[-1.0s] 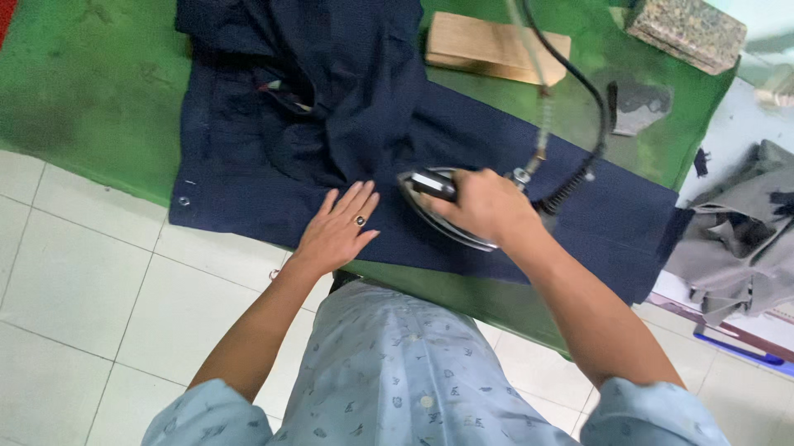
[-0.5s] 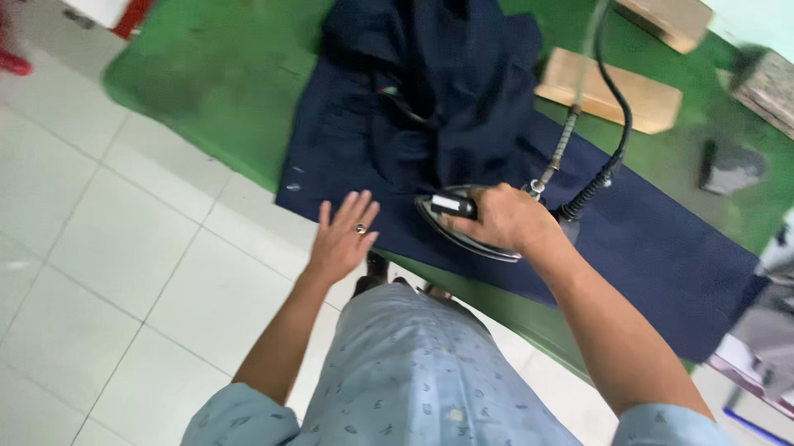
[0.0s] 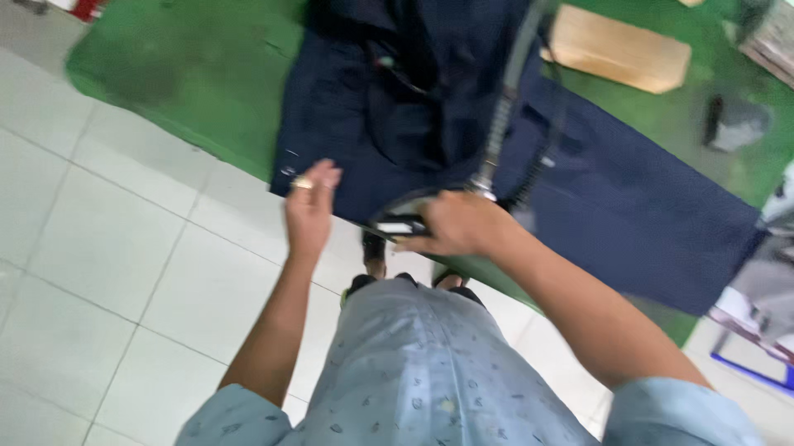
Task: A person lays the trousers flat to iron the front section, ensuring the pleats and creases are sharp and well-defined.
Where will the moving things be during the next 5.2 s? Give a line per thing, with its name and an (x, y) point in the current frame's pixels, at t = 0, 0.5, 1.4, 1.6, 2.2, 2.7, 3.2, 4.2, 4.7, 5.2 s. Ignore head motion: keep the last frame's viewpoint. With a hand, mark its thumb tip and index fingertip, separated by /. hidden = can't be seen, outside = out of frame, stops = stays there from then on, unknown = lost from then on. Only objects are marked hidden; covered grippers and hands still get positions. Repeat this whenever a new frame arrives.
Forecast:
steam iron with black handle: (440, 227) (633, 292) (498, 253) (469, 246) (677, 303) (676, 303) (655, 296) (517, 258) (601, 241) (695, 246)
left hand: (329, 190)/(331, 171) (532, 270)/(522, 228) (385, 231)/(367, 209) (370, 215)/(353, 192) (530, 249)/(529, 206) (537, 245)/(536, 201) (534, 242)/(532, 201) (401, 222)/(387, 199) (500, 220)/(499, 192) (501, 224)/(500, 190)
right hand: (395, 251)/(429, 236) (597, 320)/(617, 303) (458, 278)/(477, 265) (428, 271)/(447, 255) (662, 329)/(665, 309) (662, 326)/(676, 314) (639, 319)/(650, 305) (488, 284)/(497, 264) (587, 251)/(596, 238) (663, 248)/(679, 246)

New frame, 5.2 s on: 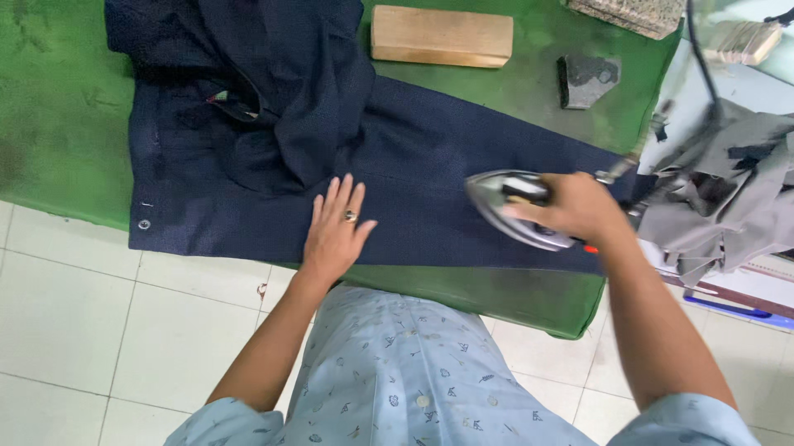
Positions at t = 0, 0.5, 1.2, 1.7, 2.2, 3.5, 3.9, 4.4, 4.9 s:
steam iron with black handle: (536, 207) (401, 189) (398, 254) (562, 262) (563, 265) (540, 256) (533, 214) (598, 219) (612, 277)
wooden clapper block: (442, 36) (442, 36) (442, 36) (442, 36) hidden (386, 248) (455, 271) (397, 246) (454, 253)
left hand: (370, 225)/(359, 191) (309, 248)/(284, 218) (307, 253)/(285, 225) (439, 164)/(444, 133) unknown
right hand: (501, 216)/(532, 209) (348, 209)/(387, 188) (375, 285)/(391, 270) (541, 290)/(549, 275) (541, 283)/(555, 278) (512, 281)/(533, 262) (498, 220)/(530, 215) (580, 239)/(592, 230) (598, 291)/(602, 280)

